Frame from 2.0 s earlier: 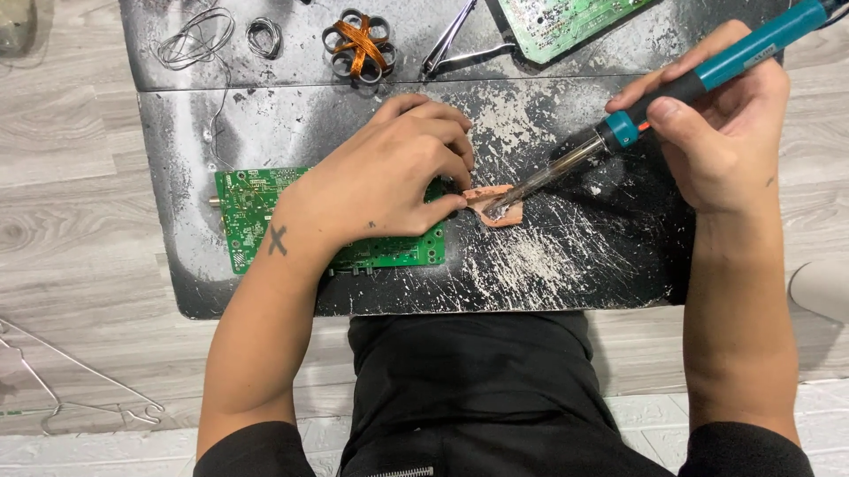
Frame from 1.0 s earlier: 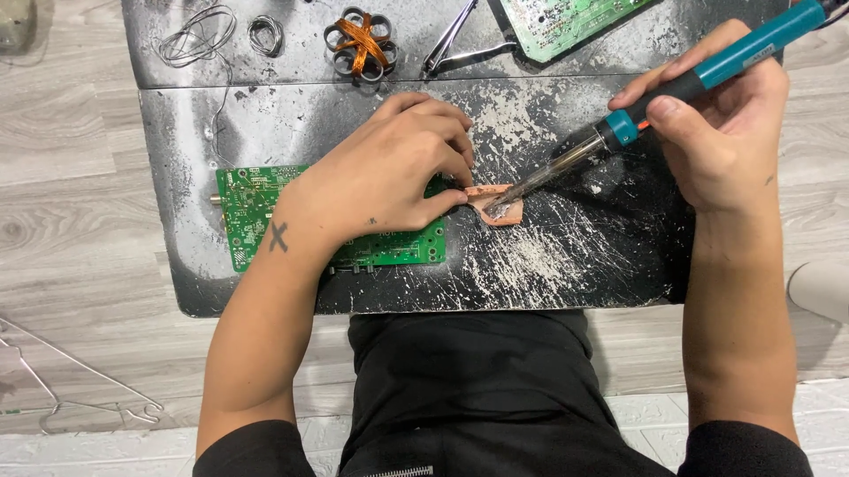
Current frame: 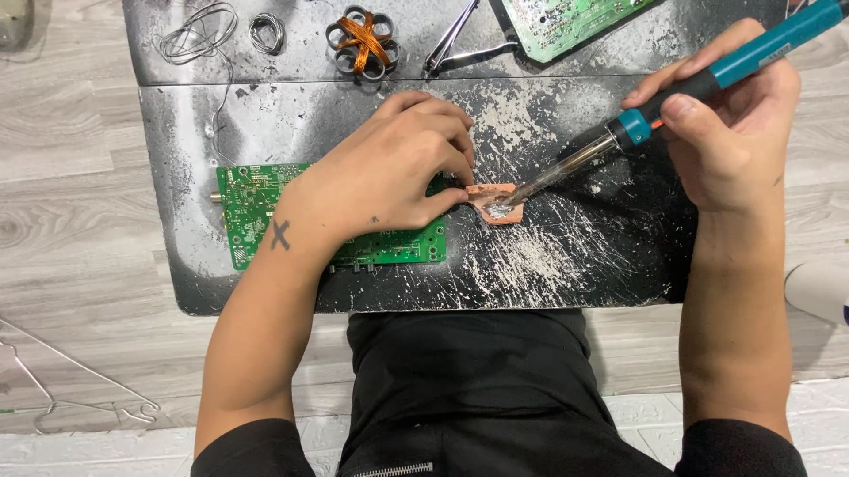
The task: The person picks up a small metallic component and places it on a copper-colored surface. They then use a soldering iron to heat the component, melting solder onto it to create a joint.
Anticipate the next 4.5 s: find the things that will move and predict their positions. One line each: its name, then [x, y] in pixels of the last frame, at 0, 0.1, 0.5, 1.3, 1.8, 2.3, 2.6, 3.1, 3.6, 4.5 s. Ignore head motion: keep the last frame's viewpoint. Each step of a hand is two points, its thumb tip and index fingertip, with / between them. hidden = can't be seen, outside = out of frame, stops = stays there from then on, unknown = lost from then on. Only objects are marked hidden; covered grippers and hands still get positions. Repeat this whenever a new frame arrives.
teal soldering iron: [634, 127] [634, 127] [627, 128] [631, 127] [632, 127] [655, 131] [646, 132] [641, 131] [638, 131] [631, 131]
left hand: [467, 201]/[458, 193] [468, 201]/[459, 193] [468, 201]/[459, 193] [467, 199]/[457, 194] [467, 198]/[456, 193] [464, 193]/[457, 191] [464, 192]/[457, 192] [463, 191]/[456, 191] [462, 192]/[456, 190] [450, 131]/[443, 139]
right hand: [663, 101]/[688, 70] [661, 103]/[687, 71] [656, 101]/[681, 73] [660, 102]/[685, 71] [664, 99]/[690, 72] [688, 102]/[714, 68] [676, 104]/[701, 72] [670, 105]/[698, 73] [669, 102]/[693, 71] [661, 103]/[686, 72]

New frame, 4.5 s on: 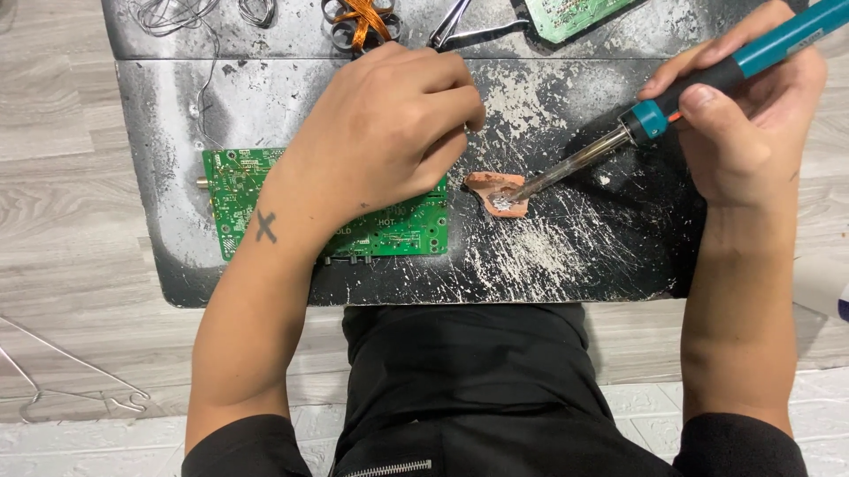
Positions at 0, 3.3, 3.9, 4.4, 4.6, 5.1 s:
teal soldering iron: [649, 119] [652, 121] [659, 123] [665, 122] [669, 121] [676, 124]
left hand: [457, 115]/[450, 125] outside [474, 232]/[509, 157] [480, 222]/[536, 157] [484, 231]/[517, 170] [481, 248]/[532, 154]
right hand: [684, 90]/[711, 56] [692, 94]/[707, 60] [696, 93]/[722, 59] [706, 95]/[730, 56] [712, 94]/[738, 55] [724, 97]/[743, 57]

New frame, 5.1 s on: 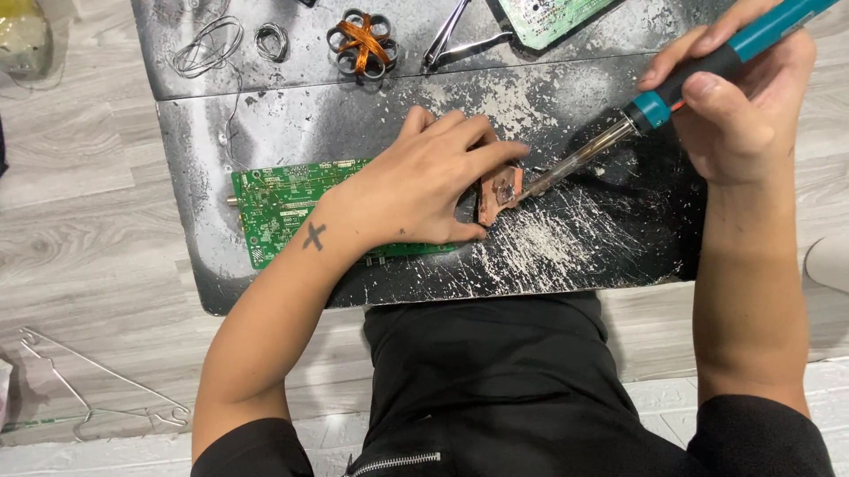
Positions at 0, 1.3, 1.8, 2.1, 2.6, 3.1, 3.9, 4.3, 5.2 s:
teal soldering iron: [651, 110] [662, 94] [662, 94] [664, 93] [663, 93] [662, 93] [656, 98] [652, 100] [647, 103]
small copper-colored tray piece: [499, 192] [505, 176] stops
left hand: [482, 242]/[520, 150] [504, 211]/[465, 158] [493, 196]/[464, 161] [496, 191]/[463, 163] [489, 197]/[460, 158] [472, 185]/[453, 161] [449, 144]/[436, 154] [450, 142]/[435, 153] [444, 136]/[434, 152]
right hand: [690, 81]/[705, 43] [702, 64]/[729, 33] [704, 70]/[735, 33] [704, 67]/[738, 33] [705, 65]/[741, 30] [705, 65]/[738, 35] [697, 72]/[731, 39] [694, 76]/[725, 39] [689, 77]/[723, 44]

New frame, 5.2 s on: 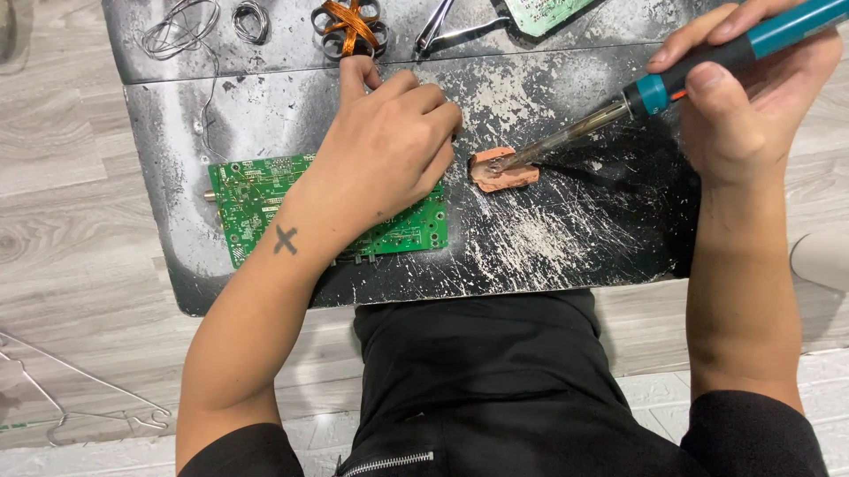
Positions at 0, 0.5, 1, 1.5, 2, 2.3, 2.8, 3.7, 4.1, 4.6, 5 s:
teal soldering iron: [651, 94] [655, 94] [648, 94] [644, 98] [642, 99] [643, 100] [645, 100] [647, 104] [646, 104] stops
left hand: [437, 126]/[425, 143] [438, 126]/[426, 139] [439, 128]/[426, 138] [437, 128]/[425, 141] [440, 127]/[427, 137] [438, 125]/[426, 139] [453, 105]/[453, 111] outside outside [500, 435]/[439, 380] [338, 56]/[308, 84]
right hand: [697, 66]/[733, 31] [698, 66]/[729, 33] [694, 71]/[727, 37] [689, 76]/[722, 38] [686, 77]/[716, 39] [686, 75]/[716, 37] [693, 74]/[721, 41] [687, 74]/[720, 46] [687, 78]/[722, 45] stops

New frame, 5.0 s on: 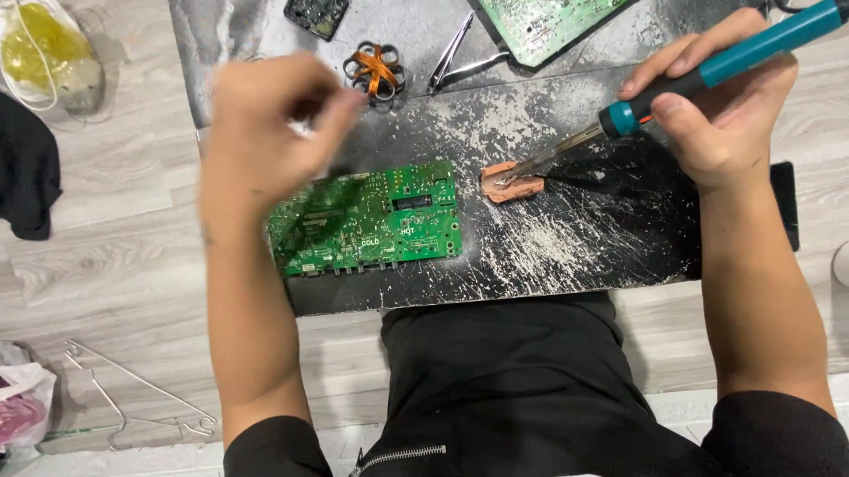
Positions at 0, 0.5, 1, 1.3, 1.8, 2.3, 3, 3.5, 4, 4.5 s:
teal soldering iron: [622, 119] [639, 112] [632, 114] [628, 119] [622, 124] [622, 123] [611, 127] [619, 126] [614, 127] [621, 123]
left hand: [359, 92]/[336, 115] [489, 170]/[462, 159] [492, 174]/[466, 168] [488, 180]/[465, 173] [478, 167]/[455, 163] [474, 164]/[452, 161] [471, 162]/[449, 156] stops
right hand: [653, 93]/[684, 63] [677, 86]/[712, 60] [669, 86]/[697, 59] [665, 91]/[692, 65] [655, 100]/[682, 67] [654, 96]/[682, 67] [642, 105]/[670, 74] [651, 101]/[678, 69] [646, 105]/[670, 73] [653, 99]/[682, 66]

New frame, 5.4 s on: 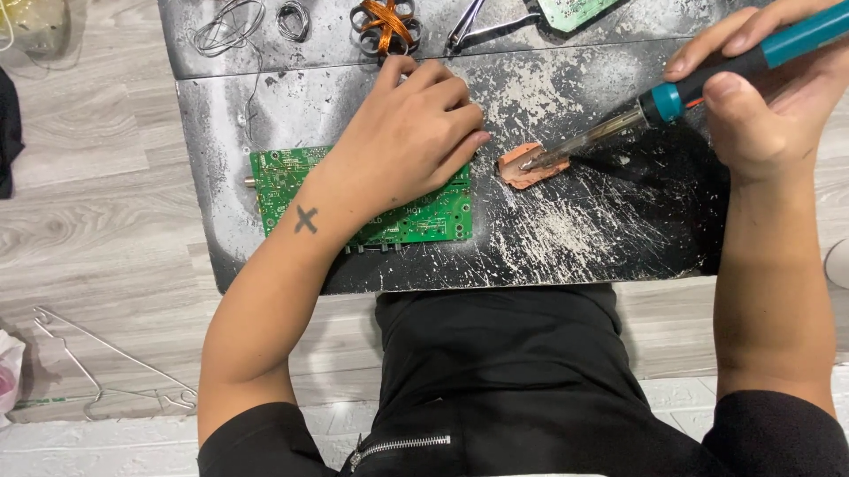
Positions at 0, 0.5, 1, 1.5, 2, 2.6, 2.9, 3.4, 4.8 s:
teal soldering iron: [666, 102] [663, 99] [690, 88] [685, 89] [681, 93] [674, 97] [673, 96] [673, 97] [683, 98]
left hand: [487, 135]/[459, 128] [486, 133]/[457, 130] [483, 134]/[457, 130] [483, 135]/[457, 130] [483, 134]/[457, 130] [485, 136]/[456, 132] [483, 136]/[457, 132] [485, 136]/[459, 131] [487, 172]/[462, 140]
right hand: [715, 73]/[740, 39] [711, 72]/[736, 39] [738, 59]/[768, 31] [730, 59]/[757, 33] [727, 62]/[753, 36] [719, 66]/[747, 39] [720, 64]/[747, 38] [720, 67]/[744, 43] [734, 71]/[760, 41]

